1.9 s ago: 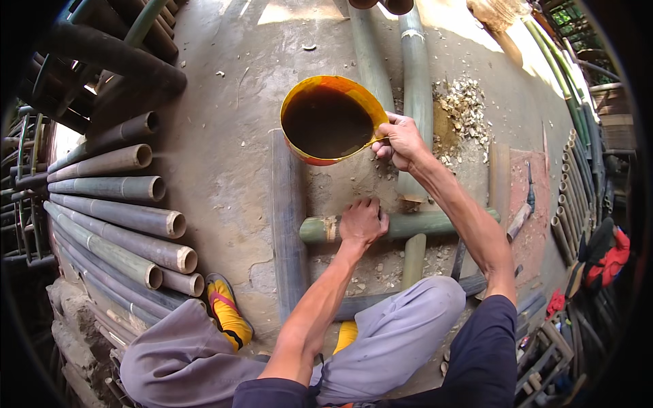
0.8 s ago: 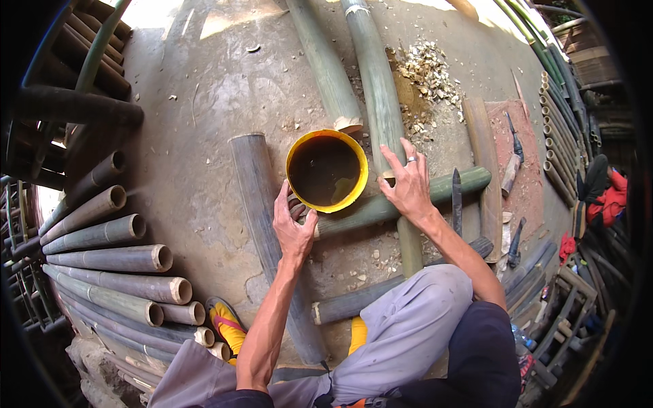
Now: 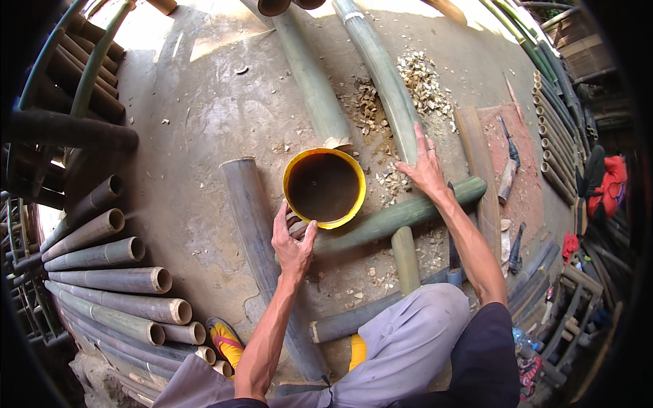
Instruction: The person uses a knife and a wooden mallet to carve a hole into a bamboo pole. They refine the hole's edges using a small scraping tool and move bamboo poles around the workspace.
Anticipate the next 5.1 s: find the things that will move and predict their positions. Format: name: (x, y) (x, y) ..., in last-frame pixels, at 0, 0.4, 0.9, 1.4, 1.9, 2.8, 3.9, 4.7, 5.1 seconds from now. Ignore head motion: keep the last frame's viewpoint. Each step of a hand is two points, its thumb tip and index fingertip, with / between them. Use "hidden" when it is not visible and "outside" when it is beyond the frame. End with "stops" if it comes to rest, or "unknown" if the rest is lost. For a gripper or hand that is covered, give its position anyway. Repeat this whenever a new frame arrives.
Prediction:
yellow and red plastic pail: (324, 189) (323, 189) (328, 188) (323, 189) (327, 188) (341, 176) (368, 159) stops
long green bamboo pole with pale node: (384, 69) (391, 68) (427, 71) (442, 93) stops
grey-green bamboo pole: (309, 76) (309, 76) (309, 76) (305, 73) (360, 58) (414, 74) (388, 96) stops
large machete knife: (453, 245) (453, 245) (453, 245) (453, 245) (453, 245) (453, 245) (466, 329) (206, 374) (198, 368)
left hand: (313, 224)/(287, 199) (313, 226)/(286, 201) (318, 225)/(291, 200) (311, 226)/(285, 201) (316, 225)/(290, 200) (325, 209)/(301, 183) (410, 317)/(406, 292) (258, 329)/(244, 314) (244, 324)/(229, 316)
right hand: (404, 165)/(419, 126) (408, 163)/(435, 133) (450, 147)/(467, 132) (310, 139)/(335, 94) (372, 127)/(385, 89) (424, 128)/(441, 111) (403, 337)/(427, 305) (406, 347)/(426, 332) (396, 315)/(413, 298)

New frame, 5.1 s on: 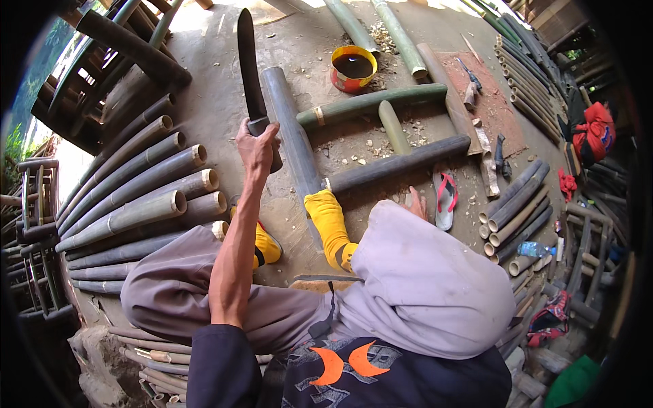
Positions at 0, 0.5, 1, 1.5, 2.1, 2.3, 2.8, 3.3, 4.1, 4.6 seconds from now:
large machete knife: (252, 87) (273, 84) (345, 69) (297, 99) (260, 149) (262, 150) (260, 147) (254, 158) stops
wooden log mallet: hidden hidden hidden (402, 162) (323, 134) (324, 138) (302, 64) (294, 52) (294, 78) (356, 120)
left hand: (276, 122)/(265, 124) (275, 121)/(266, 118) (326, 69)/(325, 67) (267, 125)/(265, 115) (243, 157)/(227, 167) (243, 157)/(227, 167) (242, 154)/(228, 161) (236, 165)/(223, 171) (247, 161)/(230, 170) (233, 218)/(238, 207)
right hand: (402, 207)/(415, 190) (448, 254)/(455, 243) (418, 287)/(434, 272) (399, 194)/(420, 157) (331, 160)/(334, 120) (332, 161)/(335, 121) (297, 98)/(323, 56) (280, 90)/(319, 45) (301, 110)/(307, 59) (359, 143)/(366, 104)

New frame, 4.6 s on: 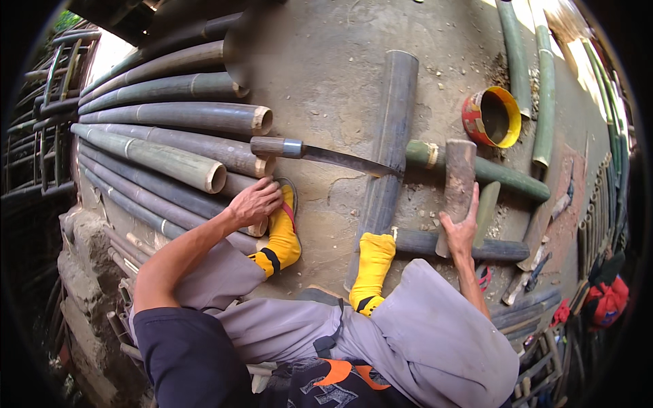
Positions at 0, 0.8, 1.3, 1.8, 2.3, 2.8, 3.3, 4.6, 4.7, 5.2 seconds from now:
large machete knife: (326, 156) (326, 156) (326, 156) (326, 156) (326, 156) (326, 156) (327, 157) (320, 169) (328, 170) (321, 206)
wooden log mallet: (458, 189) (463, 198) (461, 196) (464, 196) (462, 200) (461, 201) (478, 173) (424, 193) (429, 200) (407, 227)
blue-grey bamboo pole: (173, 115) (173, 115) (173, 115) (173, 115) (163, 115) (134, 110) (140, 115) stops
pale grey-brown bamboo pole: (184, 143) (184, 143) (167, 147) (155, 137) (147, 134) stops
pale green bamboo pole: (151, 154) (151, 154) (151, 154) (124, 153) (120, 149) stops
dark brown bamboo pole: (238, 186) (220, 183) (192, 177) stops
left hand: (272, 208)/(282, 197) (259, 178)/(250, 165) (262, 170)/(240, 150) (225, 144)/(209, 128) (262, 127)/(255, 103) (236, 96)/(226, 82) (278, 164)/(277, 155) (278, 176)/(274, 170) (276, 173)/(277, 159) (281, 203)/(279, 194)
right hand: (444, 213)/(479, 181) (449, 224)/(481, 196) (448, 222)/(479, 192) (451, 221)/(481, 192) (449, 223)/(479, 194) (448, 225)/(480, 198) (455, 215)/(506, 164) (413, 227)/(441, 198) (415, 233)/(447, 202) (401, 262)/(431, 234)

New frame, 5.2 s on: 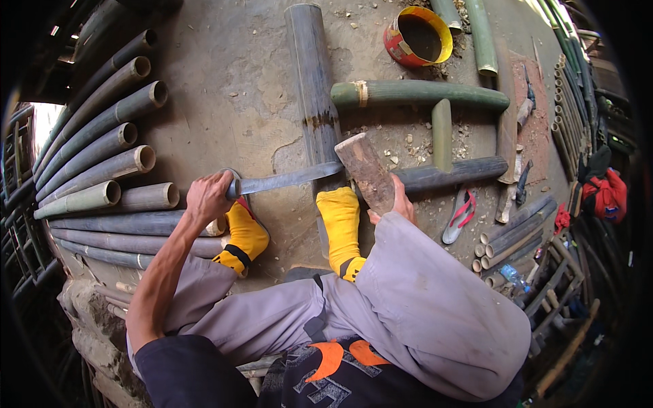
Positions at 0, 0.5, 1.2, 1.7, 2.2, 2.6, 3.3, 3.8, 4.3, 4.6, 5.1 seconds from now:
large machete knife: (273, 182) (274, 177) (271, 173) (276, 165) (269, 164) (268, 162) (306, 189) (406, 40) (360, 78) (291, 119) (264, 130)
wooden log mallet: (367, 173) (348, 199) (310, 251) (323, 201) (298, 215) (300, 213) (416, 123) (414, 123) (421, 120) (409, 126) (371, 129)
left hand: (232, 192)/(226, 183) (229, 185)/(226, 175) (225, 179)/(224, 172) (230, 169)/(231, 159) (223, 172)/(224, 163) (221, 166)/(225, 156) (262, 239)/(253, 215) (387, 30)/(383, 25) (320, 97)/(315, 75) (249, 146)/(242, 135) (224, 155)/(220, 145)
right hand: (373, 212)/(395, 173) (382, 221)/(377, 185) (353, 223)/(324, 211) (364, 186)/(347, 164) (345, 210)/(330, 181) (344, 202)/(335, 185) (409, 155)/(436, 139) (406, 157)/(434, 142) (413, 154)/(439, 131) (399, 161)/(430, 122) (372, 176)/(400, 124)

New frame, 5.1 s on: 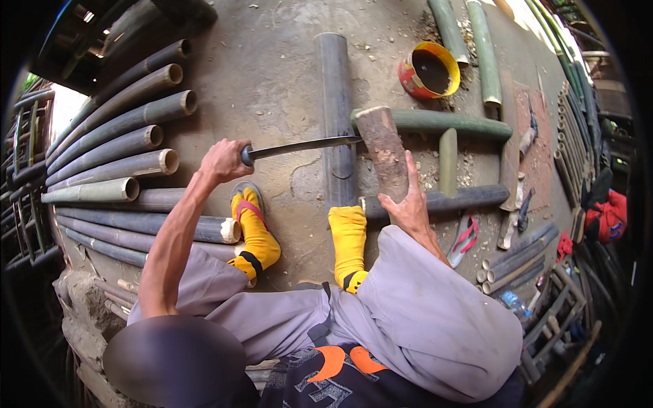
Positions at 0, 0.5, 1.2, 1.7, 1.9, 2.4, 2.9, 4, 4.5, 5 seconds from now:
large machete knife: (288, 148) (286, 143) (288, 144) (292, 143) (283, 149) (284, 153) (287, 154) (285, 154) (287, 173) (287, 192)
wooden log mallet: (386, 155) (377, 154) (372, 112) (358, 104) (345, 94) (355, 58) (369, 68) (422, 170) (417, 177) (386, 193)
left hand: (247, 166)/(244, 157) (246, 157)/(243, 149) (244, 156)/(241, 150) (248, 154)/(247, 148) (242, 157)/(239, 151) (241, 160)/(240, 156) (246, 165)/(246, 160) (247, 168)/(245, 162) (245, 181)/(244, 168) (248, 191)/(248, 182)
right hand: (384, 198)/(412, 152) (378, 194)/(400, 148) (371, 172)/(385, 115) (375, 152)/(388, 95) (375, 136)/(365, 74) (373, 109)/(382, 37) (364, 131)/(396, 65) (408, 200)/(426, 178) (404, 209)/(425, 189) (394, 229)/(410, 193)

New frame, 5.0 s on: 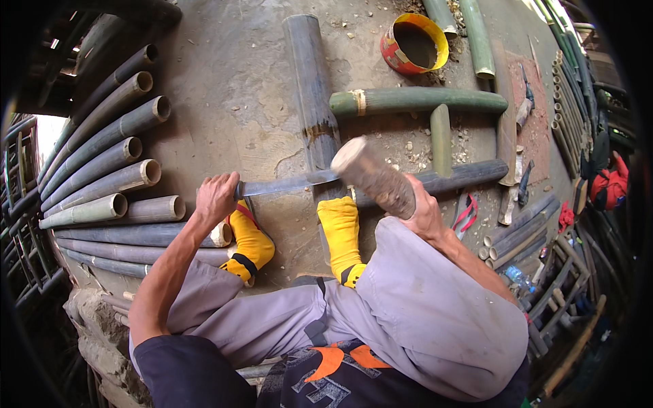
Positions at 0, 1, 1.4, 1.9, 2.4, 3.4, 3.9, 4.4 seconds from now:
large machete knife: (273, 187) (270, 174) (264, 162) (264, 143) (264, 141) (265, 140) (268, 139) (264, 142)
wooden log mallet: (375, 178) (307, 208) (343, 161) (369, 145) (364, 143) (363, 143) (335, 122) (324, 117)
left hand: (234, 191)/(232, 182) (227, 182)/(231, 170) (232, 186)/(229, 176) (226, 166)/(222, 159) (226, 158)/(221, 153) stops
right hand: (387, 216)/(401, 177) (351, 201)/(342, 180) (370, 193)/(375, 147) (375, 185)/(399, 137) (370, 182)/(391, 134) (369, 183)/(390, 136) (356, 166)/(361, 109) (355, 159)/(347, 99)

